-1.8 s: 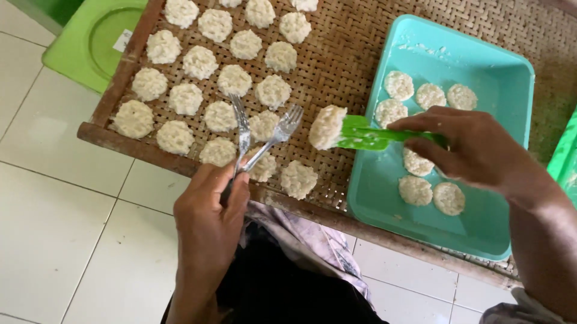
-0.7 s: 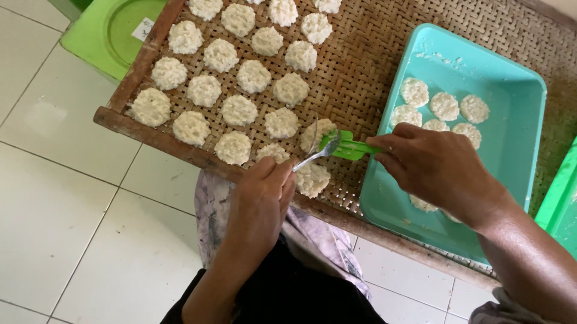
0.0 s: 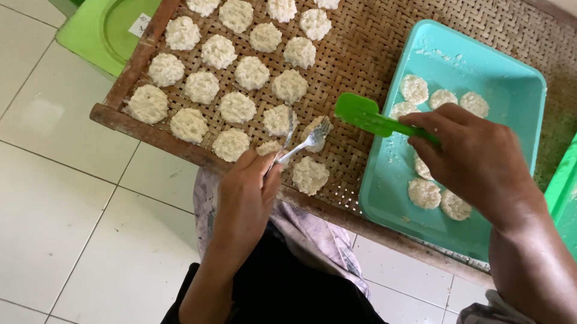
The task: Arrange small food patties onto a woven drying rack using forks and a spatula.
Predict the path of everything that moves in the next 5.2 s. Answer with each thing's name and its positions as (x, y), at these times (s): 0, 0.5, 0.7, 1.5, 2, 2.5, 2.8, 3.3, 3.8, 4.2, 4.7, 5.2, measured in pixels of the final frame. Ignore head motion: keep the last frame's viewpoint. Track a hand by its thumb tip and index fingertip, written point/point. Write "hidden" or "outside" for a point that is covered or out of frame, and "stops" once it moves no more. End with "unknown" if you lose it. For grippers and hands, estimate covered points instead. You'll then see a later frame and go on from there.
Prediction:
green plastic spatula: (386, 124) (369, 136) (365, 134) (365, 128) (357, 132) (367, 121) (364, 115) (378, 130) (360, 128) (360, 137) stops
pair of metal forks: (288, 154) (270, 166) (271, 163) (268, 162) (264, 162) (261, 162) (263, 160) (264, 161) (264, 160) (271, 161) (267, 164) (261, 163)
left hand: (277, 170)/(276, 155) (262, 184)/(262, 172) (263, 180)/(262, 168) (260, 180)/(259, 168) (254, 180)/(256, 165) (255, 181)/(253, 170) (255, 181)/(256, 169) (256, 180)/(256, 168) (255, 178)/(254, 166) (262, 179)/(261, 168) (258, 182)/(258, 171) (254, 182)/(255, 170)
right hand: (415, 137)/(407, 120) (401, 146)/(389, 132) (403, 145)/(390, 134) (402, 138)/(389, 127) (395, 138)/(380, 130) (399, 130)/(386, 120) (396, 121)/(384, 113) (409, 141)/(397, 128) (391, 134)/(381, 125) (393, 143)/(381, 135) (400, 143)/(389, 135) (395, 146)/(384, 137)

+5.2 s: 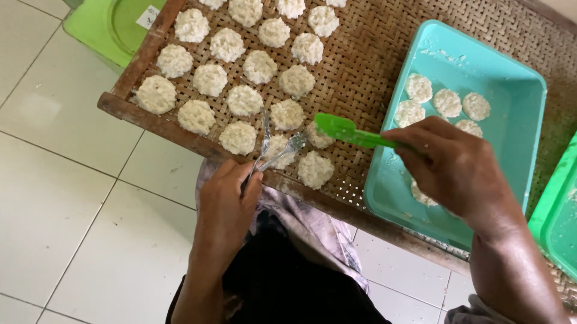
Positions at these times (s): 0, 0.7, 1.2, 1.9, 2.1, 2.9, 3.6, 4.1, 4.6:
green plastic spatula: (367, 139) (380, 131) (379, 120) (381, 136) (385, 140) (384, 137) (443, 120) (451, 183) (440, 132)
pair of metal forks: (266, 160) (280, 157) (271, 156) (268, 157) (268, 157) (267, 158) (271, 156) (280, 157) (276, 159)
left hand: (259, 178)/(260, 167) (272, 174)/(270, 162) (261, 175)/(260, 163) (260, 175)/(260, 163) (259, 177)/(257, 164) (259, 177)/(259, 166) (261, 177)/(262, 163) (270, 179)/(269, 166) (268, 178)/(268, 165)
right hand: (399, 147)/(388, 138) (410, 140)/(399, 130) (404, 129)/(395, 119) (415, 145)/(403, 134) (419, 151)/(409, 139) (414, 152)/(404, 136) (468, 154)/(470, 122) (482, 202)/(474, 182) (462, 145)/(459, 129)

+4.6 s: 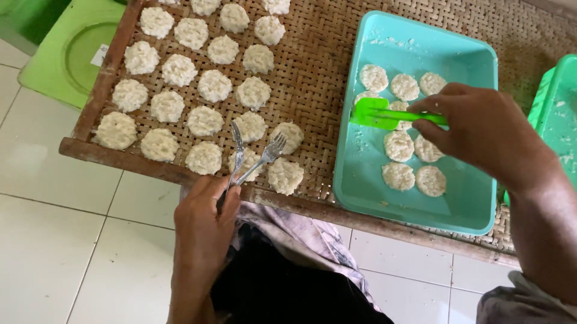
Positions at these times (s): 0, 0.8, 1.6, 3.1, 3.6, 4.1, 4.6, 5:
green plastic spatula: (398, 115) (395, 90) (444, 83) (391, 110) (396, 115) (414, 99) (329, 90) (324, 95)
pair of metal forks: (243, 172) (243, 174) (244, 176) (291, 164) (295, 164) (246, 153) (260, 129) (265, 123)
round white rice patty: (367, 103) (367, 103) (367, 103) (355, 110) (355, 115) (366, 90) (283, 91) (283, 93)
left hand: (236, 192)/(236, 179) (234, 196)/(232, 184) (238, 198)/(236, 182) (286, 182)/(286, 170) (290, 181)/(290, 174) (245, 170)/(245, 162) (251, 144)/(251, 132) (256, 139)/(253, 129)
right hand: (421, 124)/(416, 109) (415, 80)/(416, 73) (481, 88)/(475, 75) (419, 108)/(406, 102) (417, 119)/(406, 109) (434, 102)/(419, 91) (342, 94)/(339, 88) (337, 96)/(335, 94)

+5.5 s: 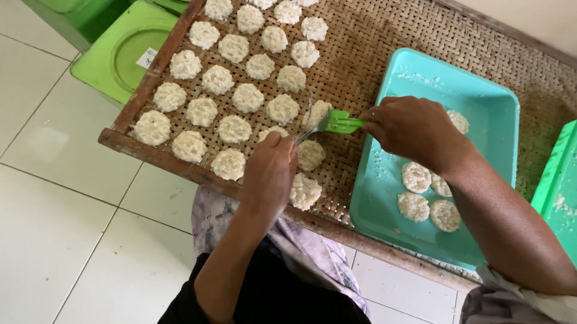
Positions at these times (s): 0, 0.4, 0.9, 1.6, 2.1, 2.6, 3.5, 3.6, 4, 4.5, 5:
green plastic spatula: (352, 121) (371, 115) (365, 106) (347, 111) (355, 112) (358, 103) (360, 104) (355, 97) (342, 93) (342, 101) (335, 118)
pair of metal forks: (301, 136) (299, 132) (276, 149) (276, 149) (269, 148) (266, 145) (265, 143) (263, 142) (257, 147) (252, 148) (254, 151)
left hand: (292, 147)/(290, 141) (287, 146)/(286, 137) (268, 163)/(267, 154) (269, 163)/(264, 154) (264, 160)/(259, 152) (262, 157)/(257, 149) (259, 156)/(255, 149) (258, 157)/(256, 151) (251, 160)/(248, 152) (248, 161)/(240, 155) (248, 164)/(241, 156)
right hand: (365, 124)/(370, 124) (392, 120)/(389, 112) (391, 115)/(381, 105) (373, 115)/(363, 110) (386, 116)/(375, 109) (388, 111)/(376, 103) (386, 105)/(374, 98) (382, 102)/(371, 95) (359, 90)/(350, 91) (367, 97)/(357, 94) (359, 111)/(355, 116)

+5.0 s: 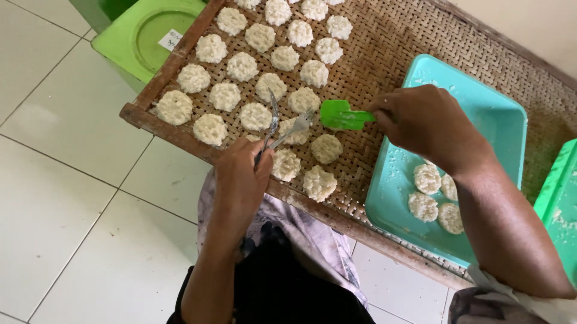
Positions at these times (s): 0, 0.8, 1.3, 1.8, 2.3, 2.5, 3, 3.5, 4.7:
green plastic spatula: (357, 116) (376, 121) (379, 118) (395, 109) (378, 119) (385, 114) (370, 118) (369, 109) (376, 103)
pair of metal forks: (274, 141) (289, 145) (301, 141) (303, 143) (293, 136) (288, 135) (292, 136) (289, 135) (283, 133)
left hand: (269, 153)/(260, 145) (281, 155)/(278, 150) (294, 153)/(288, 145) (297, 154)/(294, 150) (288, 147)/(283, 139) (284, 145)/(279, 137) (288, 146)/(282, 139) (285, 144)/(280, 139) (280, 144)/(272, 137)
right hand: (382, 111)/(376, 116) (415, 125)/(398, 116) (414, 122)/(400, 112) (425, 118)/(413, 107) (410, 126)/(397, 115) (417, 126)/(404, 112) (399, 124)/(388, 115) (396, 111)/(382, 104) (406, 106)/(393, 99)

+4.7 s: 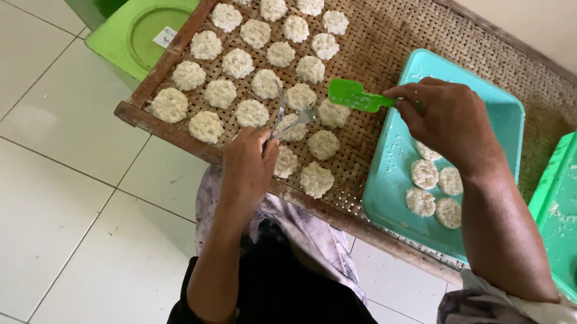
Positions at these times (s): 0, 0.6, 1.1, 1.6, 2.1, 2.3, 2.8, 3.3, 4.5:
green plastic spatula: (372, 100) (374, 108) (366, 106) (367, 116) (386, 114) (381, 123) (415, 104) (489, 135) (443, 131)
pair of metal forks: (279, 131) (278, 131) (274, 131) (281, 135) (278, 135) (293, 141) (298, 134) (306, 139) (315, 144)
left hand: (275, 142)/(268, 135) (273, 143)/(269, 135) (270, 143)/(267, 136) (276, 144)/(269, 136) (274, 146)/(271, 139) (288, 148)/(284, 140) (288, 146)/(284, 136) (299, 152)/(298, 144) (308, 158)/(306, 146)
right hand: (402, 102)/(389, 96) (400, 107)/(387, 104) (395, 103)/(383, 102) (397, 114)/(386, 110) (416, 115)/(403, 109) (412, 124)/(402, 120) (451, 114)/(443, 102) (518, 155)/(515, 135) (467, 138)/(457, 125)

